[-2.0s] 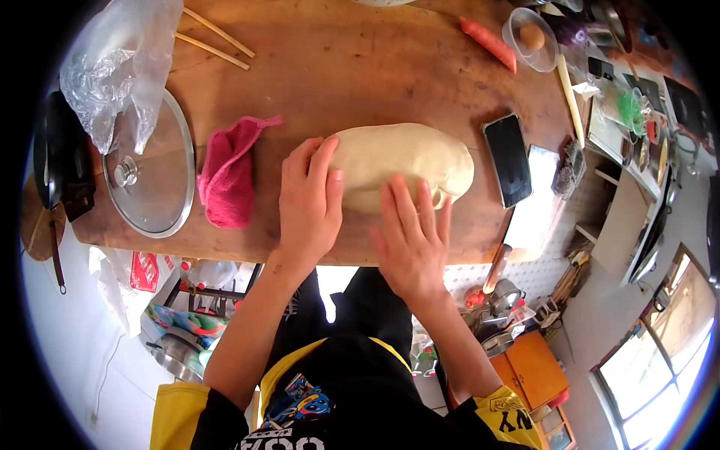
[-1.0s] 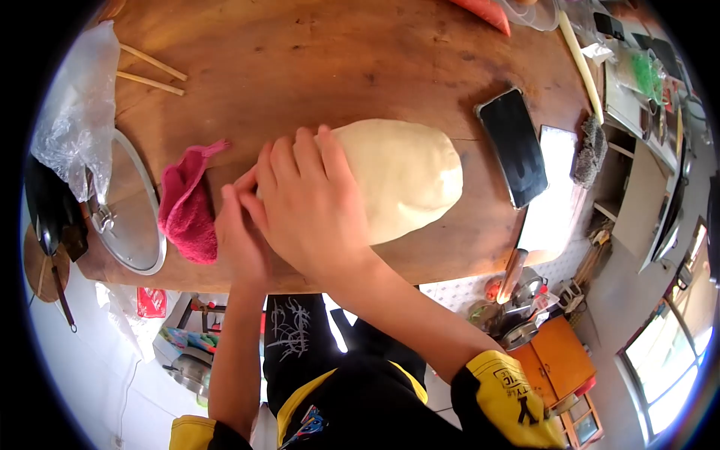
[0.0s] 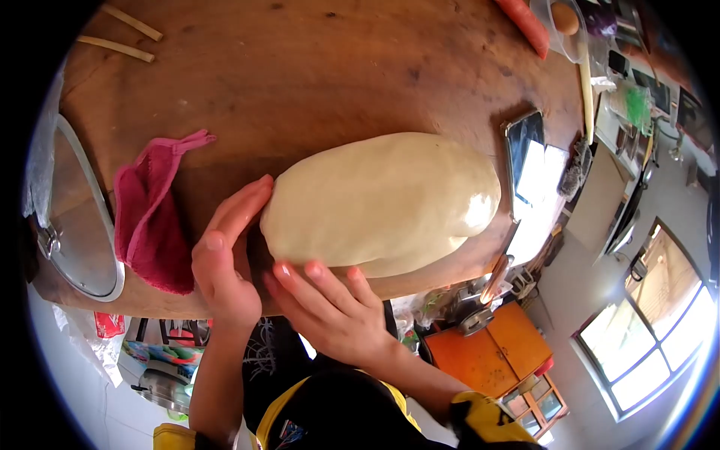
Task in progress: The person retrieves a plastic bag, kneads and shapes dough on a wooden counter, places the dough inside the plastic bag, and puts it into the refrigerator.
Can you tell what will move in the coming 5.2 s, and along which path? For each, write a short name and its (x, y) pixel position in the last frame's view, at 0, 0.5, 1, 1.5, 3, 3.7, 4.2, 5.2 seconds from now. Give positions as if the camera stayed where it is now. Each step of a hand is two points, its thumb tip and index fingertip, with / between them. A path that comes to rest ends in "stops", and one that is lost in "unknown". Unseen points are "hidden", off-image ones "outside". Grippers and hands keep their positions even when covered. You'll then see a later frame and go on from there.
pale dough: (379, 205) (378, 204) (384, 217) (391, 296) (600, 202) stops
left hand: (206, 233)/(260, 191) (205, 230)/(255, 194) (240, 249)/(274, 199) (270, 284)/(316, 261) (640, 23)/(633, 21) unknown
right hand: (298, 305)/(284, 283) (310, 308)/(300, 276) (486, 250)/(484, 209) (490, 260)/(454, 245) (664, 106)/(656, 97) (653, 52)/(647, 40) (620, 26)/(613, 23) unknown

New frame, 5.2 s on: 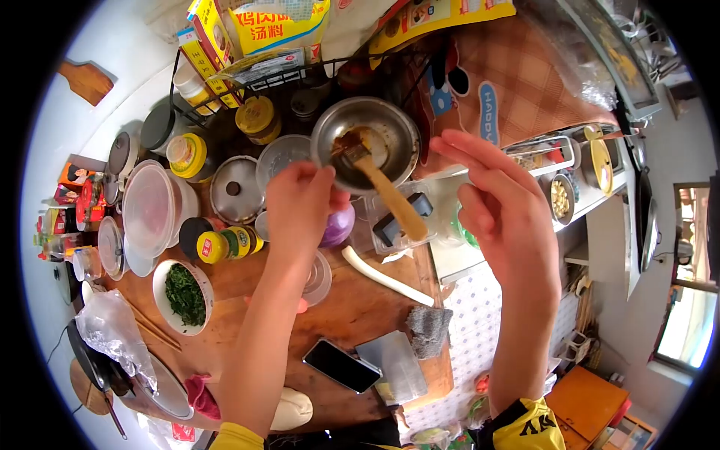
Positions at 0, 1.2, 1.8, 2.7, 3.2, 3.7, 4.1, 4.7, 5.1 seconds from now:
pale dough: (289, 409) (269, 405) (271, 405) (284, 417) (276, 412) (279, 417) (270, 415) (285, 425) (285, 428)
left hand: (329, 170)/(330, 177) (233, 421)/(227, 407) (236, 419)/(239, 404) (236, 415)/(257, 409) (235, 408)/(256, 406) (236, 417)/(254, 407) (238, 433)/(247, 425) (259, 427)/(262, 411) (253, 428)/(256, 416)
right hand: (473, 173)/(448, 140) (278, 430)/(266, 418) (259, 424)/(258, 407) (291, 441)/(287, 436) (256, 415)/(260, 406) (293, 421)/(293, 407) (279, 413)/(283, 398) (303, 430)/(303, 415) (293, 424)/(301, 412)

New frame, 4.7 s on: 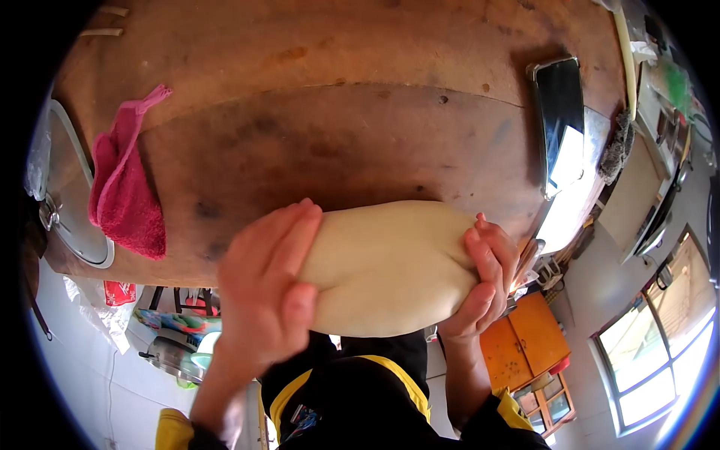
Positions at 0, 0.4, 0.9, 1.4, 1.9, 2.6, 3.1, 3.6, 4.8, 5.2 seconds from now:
pale dough: (385, 268) (364, 275) (363, 222) (378, 218) (378, 239) outside hidden outside hidden (252, 256)
clear plastic bag: hidden hidden hidden hidden hidden hidden hidden hidden (242, 430) (335, 247)
left hand: (321, 285)/(316, 219) (269, 284)/(273, 241) (195, 293)/(201, 229) (206, 248)/(257, 209) (304, 263)/(318, 183) outside unknown
right hand: (494, 282)/(465, 234) (437, 264)/(446, 224) (532, 259)/(507, 210) (265, 278)/(298, 201) (469, 262)/(423, 210) (564, 427)/(534, 437) unknown

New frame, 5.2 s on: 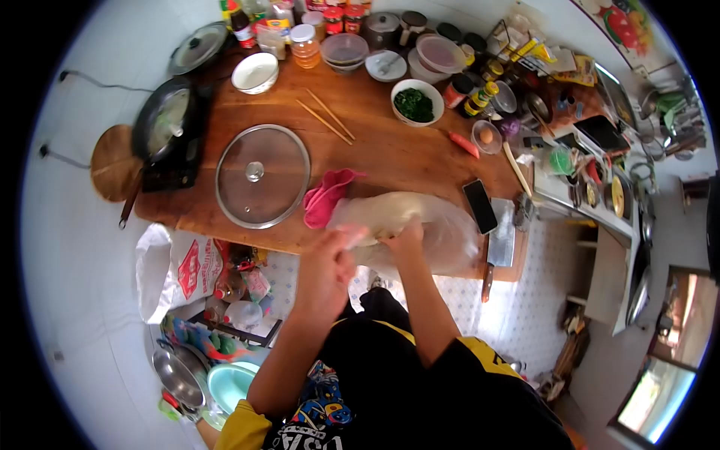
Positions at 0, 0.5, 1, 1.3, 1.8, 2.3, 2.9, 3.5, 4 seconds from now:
clear plastic bag: (405, 231) (377, 197) (388, 204) (396, 207) (377, 207) (393, 213) (385, 212) (380, 214) (378, 219)
left hand: (339, 235)/(351, 230) (316, 196)/(326, 190) (398, 210)/(414, 212) (400, 210)/(400, 216) (368, 225)/(371, 219) (386, 219)/(388, 225) (375, 175)/(367, 186) (385, 213)/(382, 199) (381, 184)/(383, 187)
right hand: (395, 212)/(394, 208) (439, 204)/(448, 194) (414, 248)/(426, 243) (419, 257)/(422, 254) (385, 212)/(389, 219) (387, 231)/(390, 248) (424, 238)/(411, 246) (390, 220)/(402, 218) (416, 227)/(411, 226)

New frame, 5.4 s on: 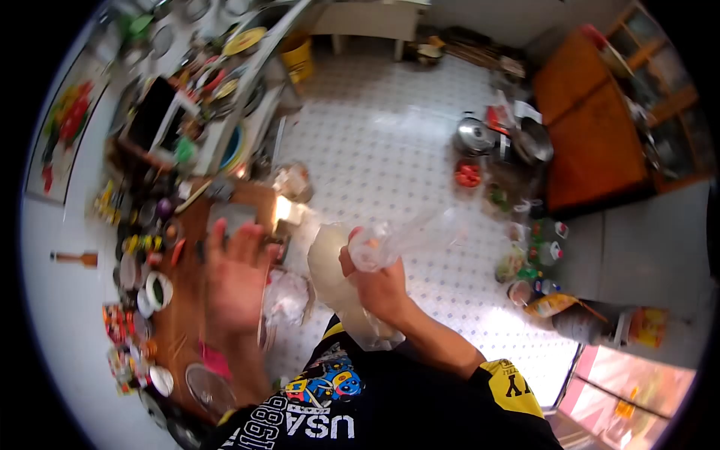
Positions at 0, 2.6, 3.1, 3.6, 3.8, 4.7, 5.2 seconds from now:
pale dough: (338, 276) hidden (658, 223) (677, 241) (675, 246) (677, 243) hidden
clear plastic bag: (358, 281) hidden (661, 224) (679, 242) (677, 248) (678, 244) hidden
refrigerator door: (641, 253) (677, 303) (673, 314) (673, 314) (673, 314) (644, 357) (683, 272)
right hand: (362, 231)/(361, 265) (651, 216)/(652, 238) (654, 238)/(652, 244) (680, 253)/(678, 254) (674, 254)/(676, 255) (599, 245)/(595, 243) (625, 278)/(622, 277)

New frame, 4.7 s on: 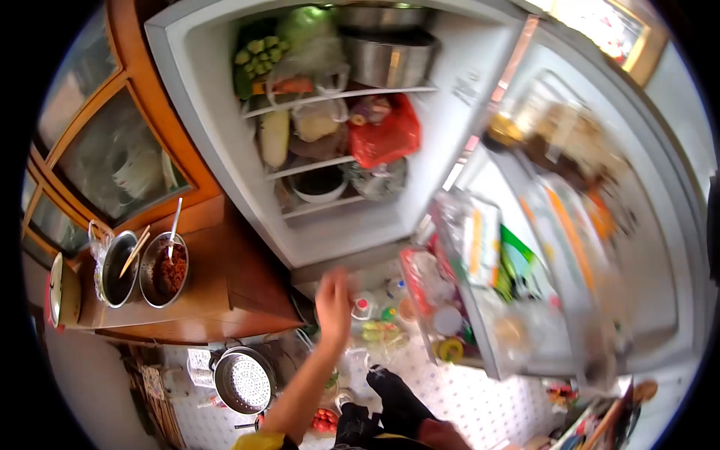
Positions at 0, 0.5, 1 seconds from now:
refrigerator door: (568, 214) (575, 309) (641, 399)
left hand: (340, 282)/(345, 280) outside outside
right hand: (431, 396)/(423, 393) (511, 394)/(500, 381) outside

